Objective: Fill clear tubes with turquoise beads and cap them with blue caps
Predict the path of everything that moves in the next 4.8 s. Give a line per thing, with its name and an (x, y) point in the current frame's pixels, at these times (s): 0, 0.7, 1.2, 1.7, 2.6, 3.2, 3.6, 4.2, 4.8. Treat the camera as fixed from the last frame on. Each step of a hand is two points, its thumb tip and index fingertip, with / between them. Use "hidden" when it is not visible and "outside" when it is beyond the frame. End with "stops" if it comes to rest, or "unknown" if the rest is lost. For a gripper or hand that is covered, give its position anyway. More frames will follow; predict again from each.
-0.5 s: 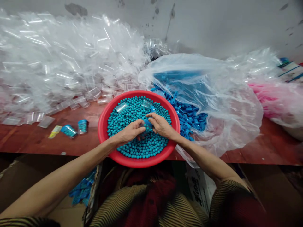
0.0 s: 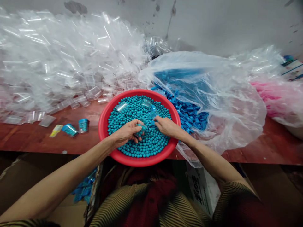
clear tube of turquoise beads: (142, 129) (144, 130) (143, 132) (143, 130) (144, 127) (142, 130) (99, 123) (79, 108) (79, 108)
clear tube of turquoise beads: hidden hidden hidden hidden hidden hidden hidden (134, 120) (140, 130)
blue plastic cap: hidden (151, 114) (153, 112) (145, 125) (146, 123) (142, 126) (103, 122) (75, 107) (75, 107)
left hand: (146, 127)/(143, 126) (147, 130)/(144, 128) (147, 130)/(145, 126) (147, 130)/(146, 121) (147, 130)/(146, 118) (147, 129)/(147, 125) (102, 127)/(101, 117) (131, 122)/(133, 120) (135, 133)/(143, 126)
right hand: (153, 123)/(151, 124) (148, 123)/(147, 124) (155, 118)/(153, 116) (148, 126)/(146, 127) (143, 135)/(141, 117) (134, 144)/(139, 122) (144, 132)/(142, 121) (145, 121)/(142, 119) (142, 127)/(142, 127)

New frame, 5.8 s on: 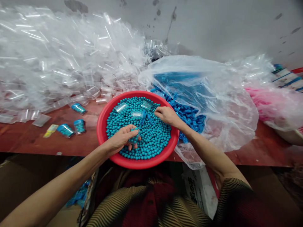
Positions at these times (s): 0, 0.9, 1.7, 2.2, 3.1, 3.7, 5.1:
clear tube of turquoise beads: (134, 133) (136, 134) (137, 131) (133, 132) (137, 129) (137, 134) (76, 136)
blue plastic cap: (150, 117) (145, 125) (138, 128) (134, 128) (139, 127) (137, 132) (82, 132)
left hand: (141, 131)/(138, 131) (141, 133)/(141, 130) (141, 133)/(141, 122) (138, 131)/(137, 125) (142, 133)/(141, 121) (144, 133)/(141, 130) (117, 125)/(119, 119)
right hand: (153, 113)/(152, 114) (148, 129)/(147, 126) (142, 129)/(140, 130) (140, 133)/(136, 132) (131, 144)/(138, 118) (132, 149)/(133, 121) (135, 121)/(134, 112)

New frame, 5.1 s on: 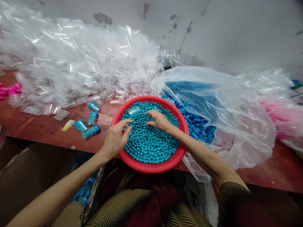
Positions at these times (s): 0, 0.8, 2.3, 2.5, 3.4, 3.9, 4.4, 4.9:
clear plastic tube: (148, 118) (136, 130) (142, 133) (142, 131) (147, 135) (136, 135) (141, 129) (146, 125)
clear plastic tube: (134, 111) (133, 112) (144, 132) (144, 130) (149, 133) (139, 134) (143, 129) (147, 126)
clear plastic tube: hidden hidden (155, 110) (156, 113) (151, 132) (140, 132) (145, 128) (148, 124)
left hand: (131, 126)/(132, 121) (139, 132)/(139, 132) (146, 138)/(145, 131) (146, 135)/(144, 127) (146, 143)/(151, 130) (137, 140)/(140, 128) (132, 135)/(134, 130) (152, 131)/(150, 123)
right hand: (146, 124)/(145, 115) (137, 115)/(131, 112) (153, 113)/(153, 105) (155, 114)/(153, 108) (151, 136)/(148, 120) (150, 151)/(143, 146) (145, 134)/(142, 127) (148, 115)/(146, 115)

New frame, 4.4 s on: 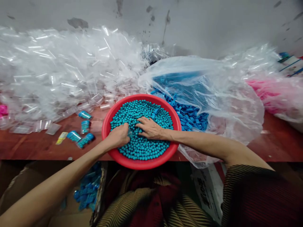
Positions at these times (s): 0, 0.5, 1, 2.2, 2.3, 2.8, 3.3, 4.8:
clear plastic tube: (135, 129) (139, 124) (140, 123) (138, 125) (138, 126) (135, 124) (135, 126) (138, 137)
clear plastic tube: (135, 129) (138, 125) (141, 121) (140, 123) (140, 123) (138, 122) (138, 124) hidden
clear plastic tube: (136, 128) (139, 123) (142, 119) (140, 120) (140, 121) (139, 120) (139, 123) (138, 124)
handful of blue caps: hidden hidden hidden (178, 107) (164, 116) (156, 120) (159, 116) (159, 116)
left hand: (127, 136)/(128, 131) (146, 129)/(143, 121) (148, 127)/(143, 117) (145, 132)/(142, 119) (145, 133)/(141, 120) (141, 129)/(135, 121) (138, 131)/(134, 127) (144, 139)/(143, 136)
right hand: (139, 133)/(136, 127) (140, 114)/(138, 115) (156, 112)/(154, 109) (172, 112)/(172, 109) (160, 120)/(160, 116) (160, 124)/(158, 113) (159, 128)/(158, 129) (151, 134)/(151, 132)

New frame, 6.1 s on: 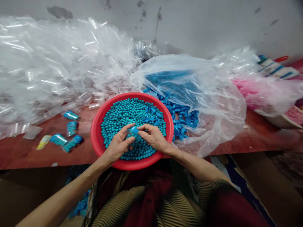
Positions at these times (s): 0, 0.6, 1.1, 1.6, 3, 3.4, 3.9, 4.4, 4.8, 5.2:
clear plastic tube: (132, 134) (131, 134) (134, 133) (132, 137) (82, 143) stops
clear plastic tube: hidden hidden hidden hidden (130, 127) (132, 130) (130, 133) (131, 134) (131, 134) (134, 134)
blue plastic cap: (134, 131) (133, 132) (136, 131) hidden (83, 138) stops
blue plastic cap: hidden hidden hidden hidden hidden hidden hidden hidden (140, 124) (141, 131)
left hand: (137, 138)/(135, 125) (138, 135)/(132, 128) (139, 136)/(135, 125) (137, 137)/(136, 132) (130, 132)/(130, 128) (135, 132)/(135, 127) (136, 134)/(134, 130) (135, 135)/(135, 132) (136, 137)/(135, 134) (135, 136)/(134, 132)
right hand: (138, 132)/(135, 132) (138, 135)/(134, 132) (134, 143)/(131, 125) (127, 153)/(123, 129) (148, 122)/(148, 122) (144, 123)/(147, 121) (142, 125)/(141, 121) (150, 127)/(141, 125) (140, 128)/(140, 125) (144, 134)/(138, 129)

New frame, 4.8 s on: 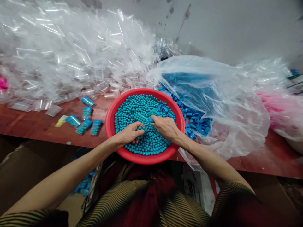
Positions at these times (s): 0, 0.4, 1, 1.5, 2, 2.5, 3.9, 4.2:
clear plastic tube: (141, 128) (144, 129) (144, 125) (144, 125) (143, 125) (142, 126) (88, 117) (80, 119)
blue plastic cap: (151, 120) (151, 127) (146, 122) (146, 123) (145, 122) (144, 124) (90, 115) (81, 116)
left hand: (146, 132)/(145, 129) (146, 131)/(145, 127) (148, 128)/(146, 123) (148, 128)/(148, 119) (147, 127)/(147, 119) (146, 127)/(144, 121) (100, 117)/(99, 112) (136, 117)/(129, 115)
right hand: (151, 124)/(151, 122) (154, 131)/(148, 125) (153, 128)/(145, 125) (151, 128)/(144, 126) (151, 126)/(146, 126) (148, 128)/(147, 119) (167, 122)/(162, 121) (170, 119)/(167, 117)

